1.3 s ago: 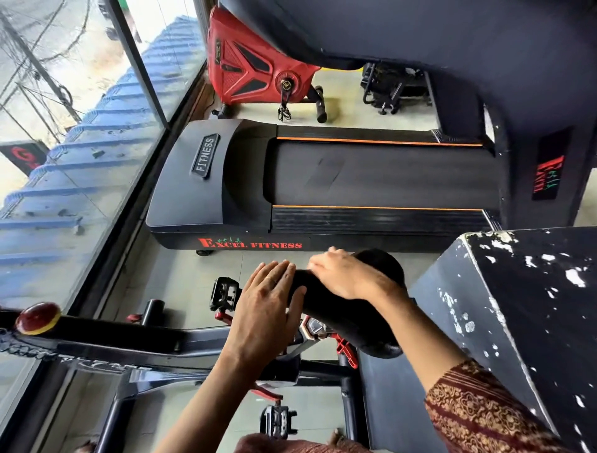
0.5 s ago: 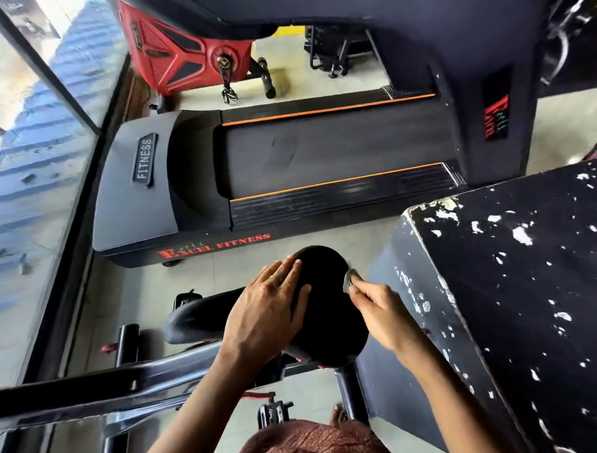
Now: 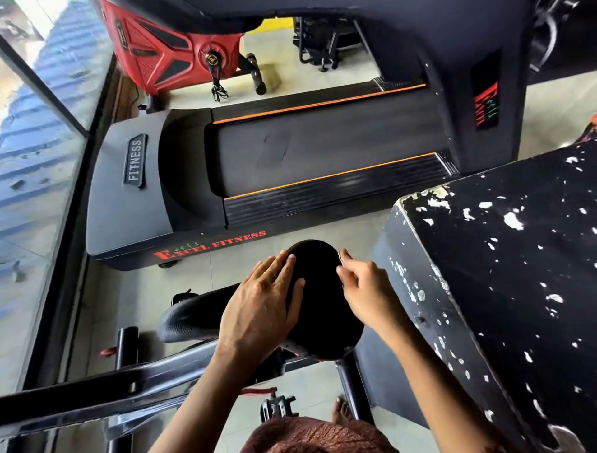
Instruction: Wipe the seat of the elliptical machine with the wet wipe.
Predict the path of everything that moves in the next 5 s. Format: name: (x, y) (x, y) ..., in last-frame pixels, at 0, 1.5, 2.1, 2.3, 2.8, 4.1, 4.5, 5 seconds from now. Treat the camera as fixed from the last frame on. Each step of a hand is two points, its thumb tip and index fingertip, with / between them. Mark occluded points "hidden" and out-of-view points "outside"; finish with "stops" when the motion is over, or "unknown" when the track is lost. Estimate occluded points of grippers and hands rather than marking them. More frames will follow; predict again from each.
white wet wipe: hidden (349, 335) (305, 321) (266, 335) (307, 352) (363, 360) (324, 349) (310, 322)
left hand: (298, 279)/(288, 259) (304, 319)/(308, 291) (239, 341)/(249, 308) (223, 337)/(234, 311) (221, 333)/(236, 312) (259, 329)/(268, 304) (263, 327)/(271, 302) (265, 328)/(273, 303)
right hand: (342, 264)/(338, 248) (328, 347)/(355, 320) (297, 346)/(302, 317) (287, 359)/(282, 333) (326, 370)/(309, 340) (375, 359)/(374, 332) (319, 371)/(324, 342) (304, 349)/(305, 313)

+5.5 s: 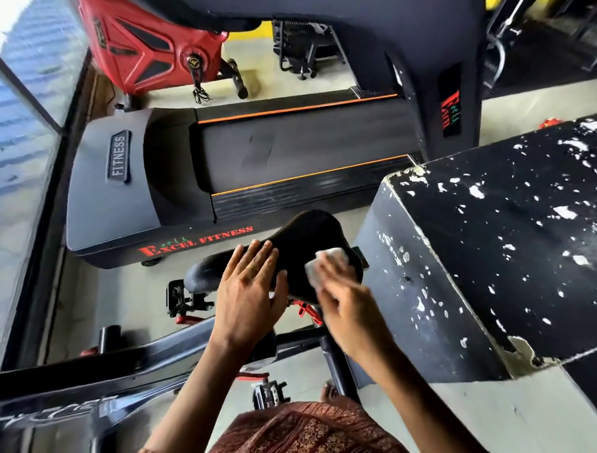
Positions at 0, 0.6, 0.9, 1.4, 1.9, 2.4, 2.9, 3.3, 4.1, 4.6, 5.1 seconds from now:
white wet wipe: (322, 266) (277, 231) (313, 229) (321, 212) (339, 233) (325, 295) (308, 280) (236, 267) (265, 247) (278, 231) (292, 214)
left hand: (276, 268)/(268, 250) (274, 257)/(266, 247) (280, 250)/(272, 244) (309, 252)/(298, 242) (315, 256)/(303, 239) (298, 276)/(294, 254) (219, 283)/(218, 263) (194, 280)/(188, 264) (192, 275)/(193, 262) (244, 245)/(245, 248) (249, 247)/(248, 257)
right hand: (307, 280)/(305, 257) (285, 240)/(277, 232) (311, 240)/(306, 221) (325, 213)/(320, 219) (339, 236)/(337, 243) (320, 318)/(318, 287) (318, 299)/(298, 282) (238, 283)/(214, 268) (261, 253)/(270, 237) (278, 238)/(273, 225) (298, 202)/(298, 214)

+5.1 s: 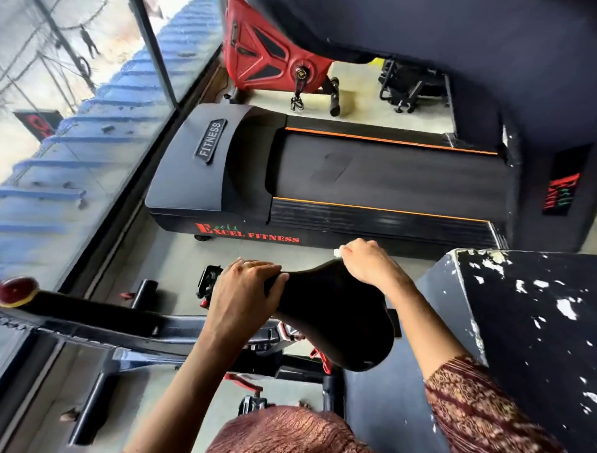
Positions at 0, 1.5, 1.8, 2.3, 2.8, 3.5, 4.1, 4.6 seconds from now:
white wet wipe: (339, 252) (272, 269) (255, 269) (229, 270) (277, 294) (269, 290) (238, 277) (269, 290)
left hand: (284, 276)/(280, 283) (255, 296)/(247, 267) (218, 296)/(225, 277) (227, 261)/(237, 259) (254, 270)/(270, 260) (249, 274)/(261, 266) (257, 266)/(267, 266) (269, 273)/(292, 268)
right hand: (349, 243)/(345, 254) (272, 258)/(277, 283) (242, 261)/(241, 285) (223, 298)/(218, 275) (261, 298)/(292, 288) (255, 288)/(287, 293) (223, 287)/(249, 270) (245, 297)/(275, 285)

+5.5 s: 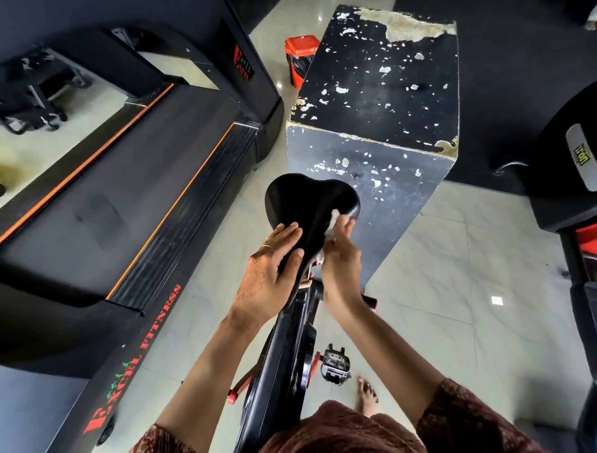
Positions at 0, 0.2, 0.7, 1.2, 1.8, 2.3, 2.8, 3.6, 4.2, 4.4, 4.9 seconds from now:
white wet wipe: (334, 221) (302, 276) (285, 243) (291, 233) (324, 202) (301, 196) (283, 208) hidden hidden (272, 225) (268, 180)
left hand: (299, 249)/(298, 229) (294, 245)/(299, 228) (282, 255)/(282, 233) (284, 242)/(288, 231) (292, 228)/(285, 227) (296, 234)/(285, 231) (296, 255)/(265, 256) (269, 322)/(246, 314) (290, 271)/(278, 260) (289, 267)/(282, 262) (297, 207)/(285, 211)
right hand: (322, 240)/(323, 215) (304, 288)/(298, 257) (291, 255)/(284, 239) (305, 240)/(296, 227) (332, 204)/(316, 195) (313, 196)/(292, 193) (294, 208)/(281, 213) (275, 294)/(264, 299) (278, 250)/(265, 254) (275, 229)/(263, 232) (275, 175)/(269, 186)

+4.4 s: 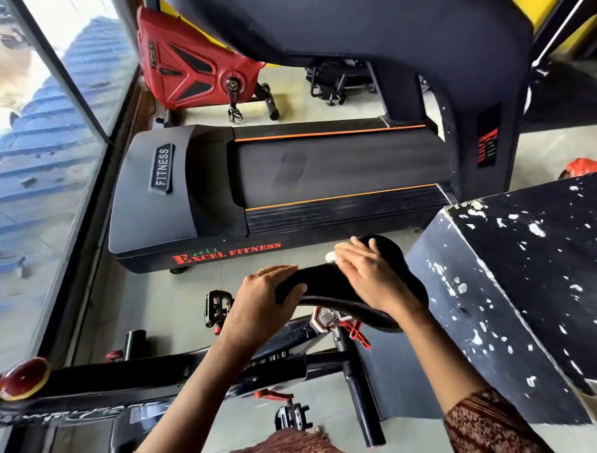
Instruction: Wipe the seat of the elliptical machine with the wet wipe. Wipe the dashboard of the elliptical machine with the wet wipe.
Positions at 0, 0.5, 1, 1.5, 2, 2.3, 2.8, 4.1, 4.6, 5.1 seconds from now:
white wet wipe: (332, 257) (373, 231) (360, 247) (406, 269) (330, 279) (326, 265) (390, 306) (361, 305) outside hidden
left hand: (300, 287)/(301, 279) (358, 264)/(351, 258) (372, 266)/(371, 252) (368, 280)/(357, 270) (297, 297)/(294, 274) (295, 311)/(291, 282) (355, 318)/(351, 279) (304, 314)/(303, 296) unknown
right hand: (329, 260)/(324, 255) (380, 232)/(371, 235) (369, 252)/(359, 242) (414, 279)/(408, 269) (337, 297)/(331, 280) (327, 274)/(326, 271) (390, 322)/(384, 298) (347, 294)/(342, 298) outside unknown

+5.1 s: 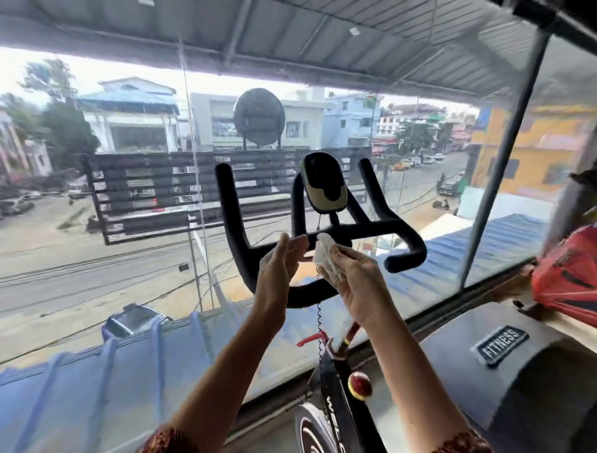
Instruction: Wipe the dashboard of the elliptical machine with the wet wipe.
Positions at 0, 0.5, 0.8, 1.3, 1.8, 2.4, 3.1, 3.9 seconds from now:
white wet wipe: (326, 256) (339, 174) (335, 176) (330, 179) (335, 183) (341, 187) (335, 187) (329, 187)
left hand: (287, 234)/(310, 238) (308, 193)/(315, 191) (312, 168)/(309, 158) (310, 176)/(300, 158) (305, 177)/(298, 164) (308, 179)/(299, 160) (297, 179)/(290, 167) (317, 199)/(300, 168)
right hand: (328, 250)/(319, 244) (337, 176)/(336, 163) (311, 180)/(309, 169) (335, 183)/(333, 168) (316, 159)/(310, 151) (339, 193)/(340, 177) (306, 182)/(297, 172) (329, 200)/(329, 181)

